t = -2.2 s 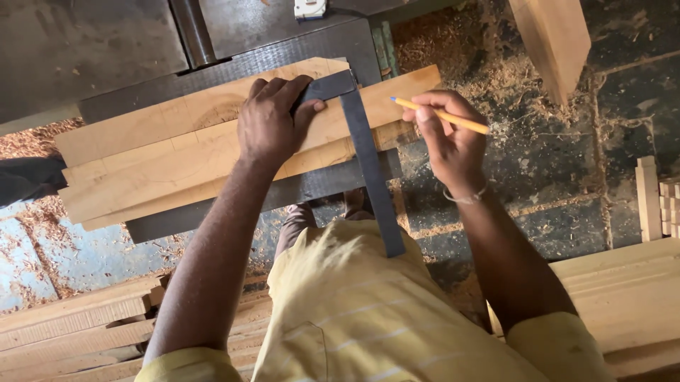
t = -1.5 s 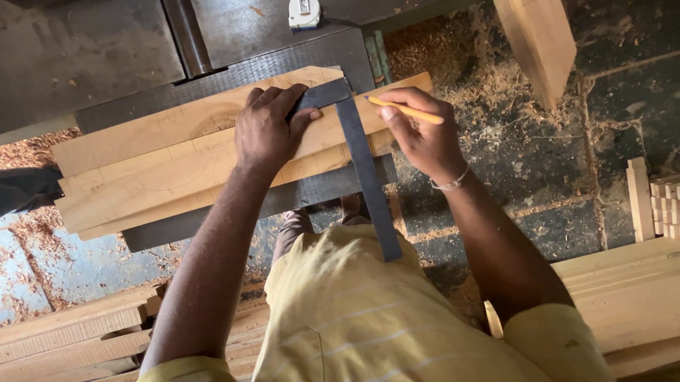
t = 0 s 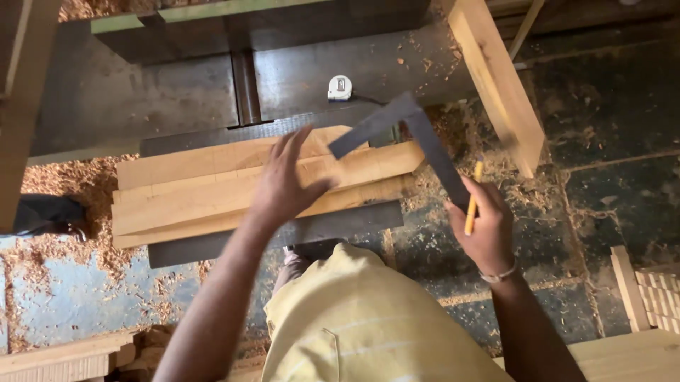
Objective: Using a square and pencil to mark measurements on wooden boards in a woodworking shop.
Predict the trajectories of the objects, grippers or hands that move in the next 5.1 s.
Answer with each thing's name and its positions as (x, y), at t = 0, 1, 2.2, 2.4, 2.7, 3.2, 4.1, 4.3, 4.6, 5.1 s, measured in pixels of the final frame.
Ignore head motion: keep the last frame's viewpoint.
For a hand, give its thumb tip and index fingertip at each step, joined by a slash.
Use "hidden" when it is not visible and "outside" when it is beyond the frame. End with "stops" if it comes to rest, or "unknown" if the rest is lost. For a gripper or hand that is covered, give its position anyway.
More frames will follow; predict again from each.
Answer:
dark metal try square: (433, 152) (442, 158) (339, 136) (344, 129) (348, 129) (346, 129) (344, 124) (345, 126) (344, 129) (335, 130)
yellow pen: (473, 198) (472, 203) (420, 129) (416, 131) (416, 135) (412, 134) (388, 166) (384, 152) (378, 121) (398, 133)
long light wooden board: (253, 192) (271, 186) (262, 192) (259, 193) (258, 198) (256, 195) (263, 193) stops
left hand: (330, 180)/(303, 126) (280, 202)/(276, 187) (333, 215)/(325, 192) (339, 209)/(332, 185) (339, 205)/(332, 183) (337, 205)/(331, 183) (337, 205)/(331, 182) (337, 208)/(333, 185) (336, 208)/(330, 186) (324, 209)/(320, 186)
right hand: (447, 205)/(462, 176) (449, 208)/(462, 183) (404, 138)/(406, 124) (401, 137)/(402, 125) (401, 140)/(402, 129) (402, 130)/(396, 119) (374, 164)/(370, 155) (368, 155)/(371, 161) (364, 121)/(368, 131) (382, 135)/(381, 129)

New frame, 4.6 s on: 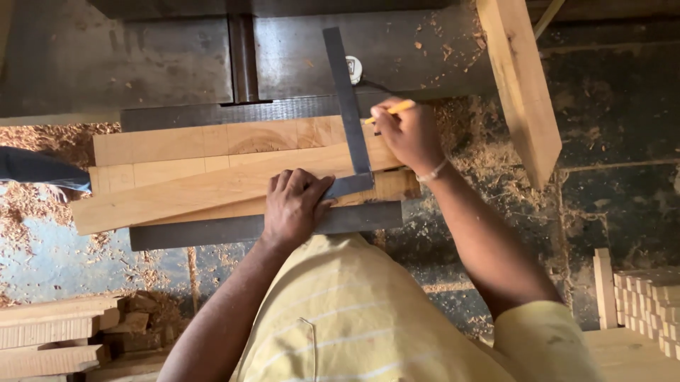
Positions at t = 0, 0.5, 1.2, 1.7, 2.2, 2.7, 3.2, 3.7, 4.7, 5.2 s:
dark metal try square: (351, 117) (340, 116) (342, 114) (341, 114) (340, 115) (342, 115) (343, 119) (341, 118) (319, 121) (320, 122)
yellow pen: (389, 111) (409, 128) (407, 128) (403, 152) (394, 160) (395, 164) (385, 140) (383, 141) (411, 126) (409, 125)
left hand: (332, 202)/(328, 178) (319, 202)/(317, 177) (323, 199)/(321, 174) (323, 199)/(323, 173) (325, 200)/(322, 173) (323, 201)/(323, 176) (324, 203)/(323, 179) (327, 203)/(323, 180) (305, 205)/(300, 180) (306, 204)/(298, 181)
right hand: (373, 109)/(376, 121) (392, 128)/(391, 121) (390, 129)/(389, 121) (384, 153)/(384, 152) (377, 163)/(378, 160) (377, 163)/(380, 163) (367, 141)/(370, 138) (365, 141)/(368, 138) (393, 124)/(393, 120) (392, 124)/(392, 121)

